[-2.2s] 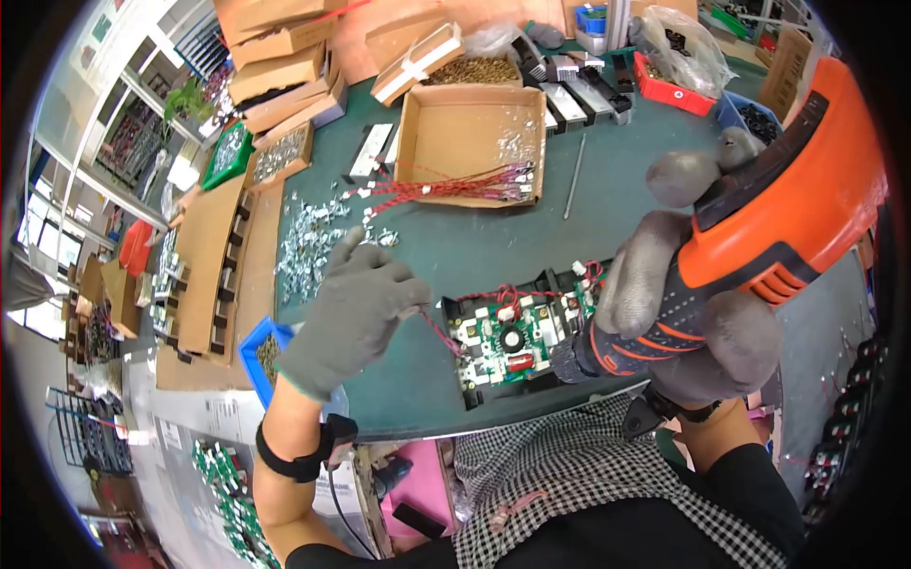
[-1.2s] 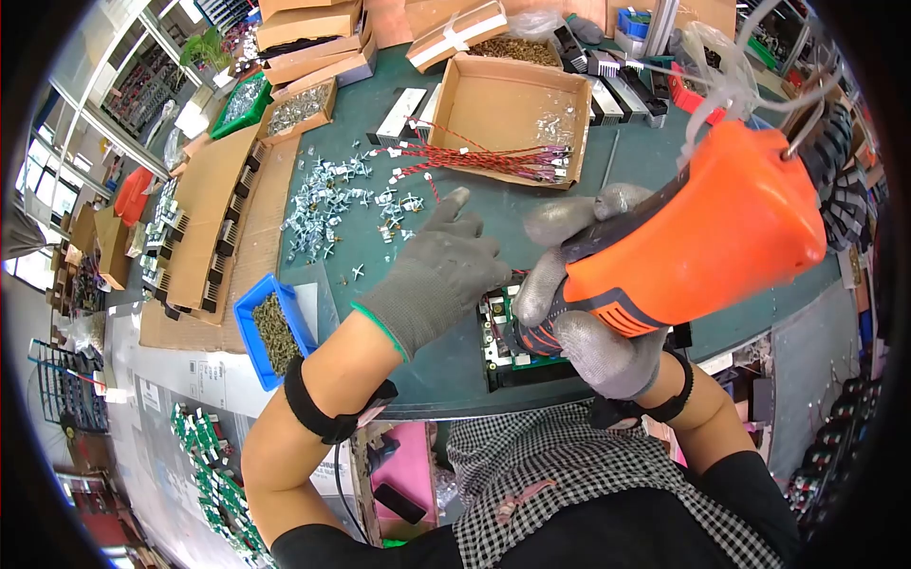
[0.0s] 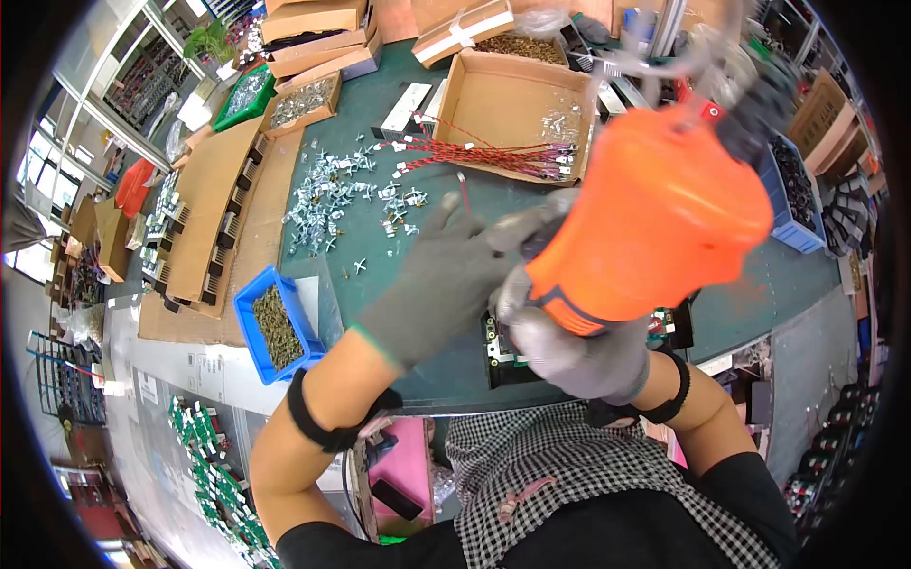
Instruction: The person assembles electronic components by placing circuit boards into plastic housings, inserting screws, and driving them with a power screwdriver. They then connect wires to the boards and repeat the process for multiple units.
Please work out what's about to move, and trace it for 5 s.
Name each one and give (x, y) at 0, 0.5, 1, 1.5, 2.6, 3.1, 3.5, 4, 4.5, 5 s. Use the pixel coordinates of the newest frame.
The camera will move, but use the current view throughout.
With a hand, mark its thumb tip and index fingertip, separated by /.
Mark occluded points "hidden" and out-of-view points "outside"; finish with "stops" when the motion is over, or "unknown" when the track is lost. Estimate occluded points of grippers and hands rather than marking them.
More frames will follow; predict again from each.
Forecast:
orange power screwdriver: (633, 235) (507, 247) (639, 226) (729, 241) (829, 248) (776, 254) (770, 259) (824, 263) (812, 259) (818, 264)
red twisted wire with white connector: (465, 196) (469, 204) (474, 212) (478, 220) stops
left hand: (505, 297)/(522, 265) (508, 396)/(521, 308) (506, 392)/(524, 327) (502, 395)/(509, 339) (553, 421)/(557, 355) (591, 369)/(613, 308) (600, 367)/(622, 309) (597, 363)/(621, 314) (601, 372)/(625, 312) (605, 371)/(621, 312)
right hand: (502, 328)/(524, 249) (453, 342)/(478, 229) (513, 300)/(558, 186) (642, 289)/(683, 199) (748, 269)/(792, 170) (691, 286)/(731, 203) (678, 293)/(714, 212) (741, 280)/(786, 204) (754, 274)/(794, 215) (741, 276)/(784, 218)

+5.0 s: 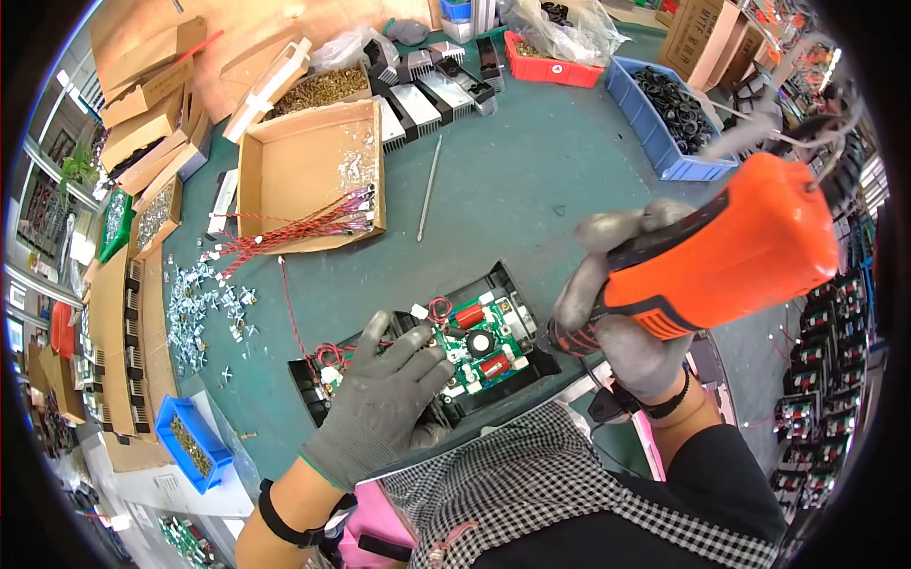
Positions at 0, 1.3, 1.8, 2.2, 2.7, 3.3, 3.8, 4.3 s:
orange power screwdriver: (697, 263) (636, 185) (621, 176) (646, 187) (616, 176) (499, 194) (531, 190) (550, 230)
left hand: (448, 432)/(446, 367) (442, 429)/(445, 366) (437, 429)/(447, 369) (438, 430)/(447, 368) (435, 425)/(447, 372) (418, 449)/(399, 397) (390, 462)/(331, 395) (386, 456)/(331, 397)
right hand: (550, 322)/(609, 214) (540, 239)/(577, 123) (529, 238)/(556, 128) (555, 238)/(576, 127) (524, 242)/(545, 129) (376, 316)/(390, 207) (400, 295)/(382, 182) (388, 335)/(373, 247)

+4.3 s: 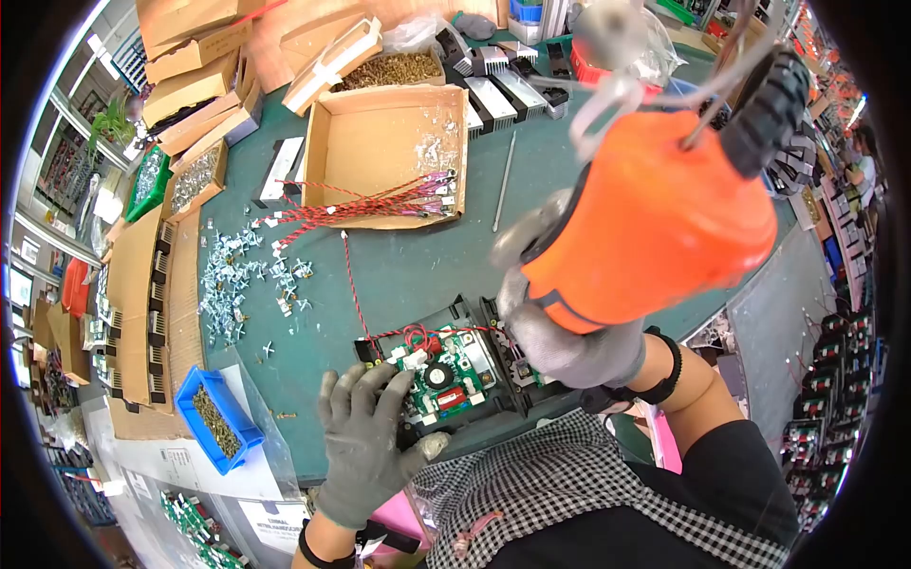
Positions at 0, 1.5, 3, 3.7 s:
orange power screwdriver: (633, 235) (512, 222) (193, 546) hidden
black housing with circuit board: (532, 356) (532, 356) (532, 356) (551, 336)
left hand: (457, 443)/(403, 380) (425, 455)/(405, 400) (418, 456)/(401, 400) (498, 424)/(499, 371)
right hand: (513, 316)/(526, 227) (389, 327)/(410, 197) (275, 384)/(247, 298) (601, 369)/(602, 316)

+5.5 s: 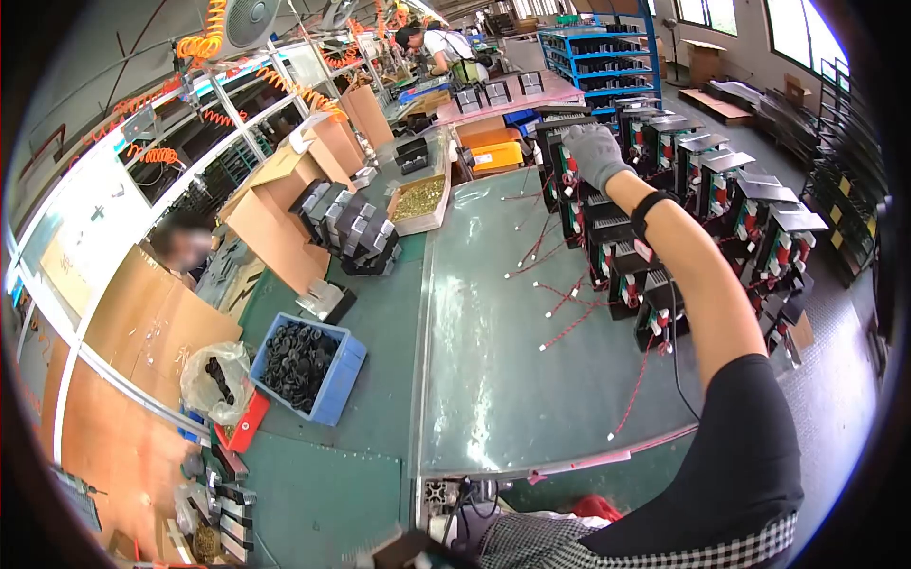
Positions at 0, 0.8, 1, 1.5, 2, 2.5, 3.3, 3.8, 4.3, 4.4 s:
black housing with circuit board: (410, 555) (599, 170) (567, 169) hidden hidden hidden hidden hidden hidden hidden
stack of black housings: (347, 228) (347, 228) (347, 228) (347, 228) (344, 227) (354, 223) (374, 271) (245, 456) (254, 485) (255, 486)
left hand: outside/(362, 563) (536, 320)/(530, 269) (444, 449)/(433, 416) outside/(348, 559) (348, 549)/(332, 533) (343, 524)/(335, 509) (264, 420)/(242, 387) (163, 451)/(154, 433) (189, 504)/(178, 490) (197, 505)/(184, 488)
right hand: (576, 155)/(566, 139) (635, 158)/(625, 137) (595, 156)/(590, 138) (378, 368)/(373, 358) (371, 255)/(391, 255) (373, 264)/(376, 267) (441, 306)/(426, 297) (320, 430)/(315, 439) (271, 439)/(268, 430) (271, 441)/(268, 427)

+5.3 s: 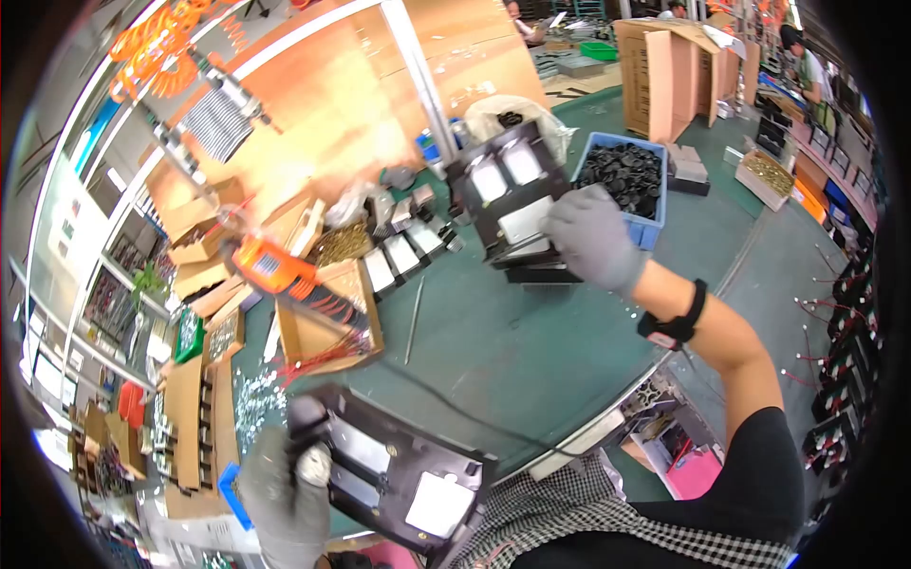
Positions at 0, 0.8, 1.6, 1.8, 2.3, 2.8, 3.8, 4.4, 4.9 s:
stack of black housings: (520, 203) (524, 233) stops
black housing with white pads: (391, 469) (331, 490) (341, 483) stops
black housing with white pads: (512, 192) (426, 478) (429, 442) stops
green circuit board: hidden outside outside outside outside outside (298, 498) (322, 490) (338, 480)
left hand: (322, 449)/(310, 426) (304, 490)/(304, 490) outside outside outside outside (280, 512)/(262, 486) (333, 520)/(322, 512) (330, 508)/(324, 502)
right hand: (562, 243)/(550, 234) (477, 467)/(455, 470) (392, 462)/(378, 463) (374, 476)/(361, 477) (376, 499)/(353, 504) (357, 531)/(332, 535) (318, 479)/(302, 468) (328, 468)/(328, 458) (347, 461)/(350, 453)

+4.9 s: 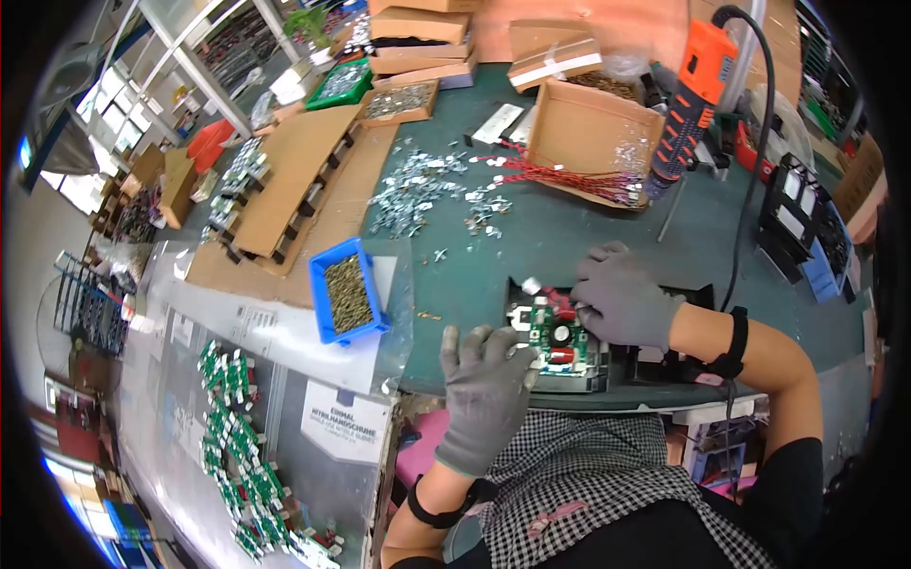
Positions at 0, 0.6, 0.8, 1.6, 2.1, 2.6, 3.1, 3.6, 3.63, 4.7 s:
orange power screwdriver: (690, 111) (690, 111) (690, 111) (690, 111) (690, 111) (690, 111) (702, 103) hidden hidden (854, 258)
green circuit board: (313, 545) (313, 538) (312, 545) (617, 438) (694, 346) (679, 338) (674, 328) stops
left hand: (534, 367)/(531, 355) (320, 539)/(310, 552) (317, 548)/(303, 561) (598, 416)/(600, 395) (732, 308)/(729, 296) (706, 303)/(699, 294) (407, 220)/(412, 218) (419, 258)/(416, 251) (421, 251)/(419, 244) (620, 329)/(624, 312)
right hand: (586, 312)/(590, 304) (625, 334)/(607, 299) (619, 367)/(598, 340) (681, 471)/(681, 460) (704, 384)/(710, 372) (695, 368)/(699, 358) (679, 153)/(702, 89) unknown

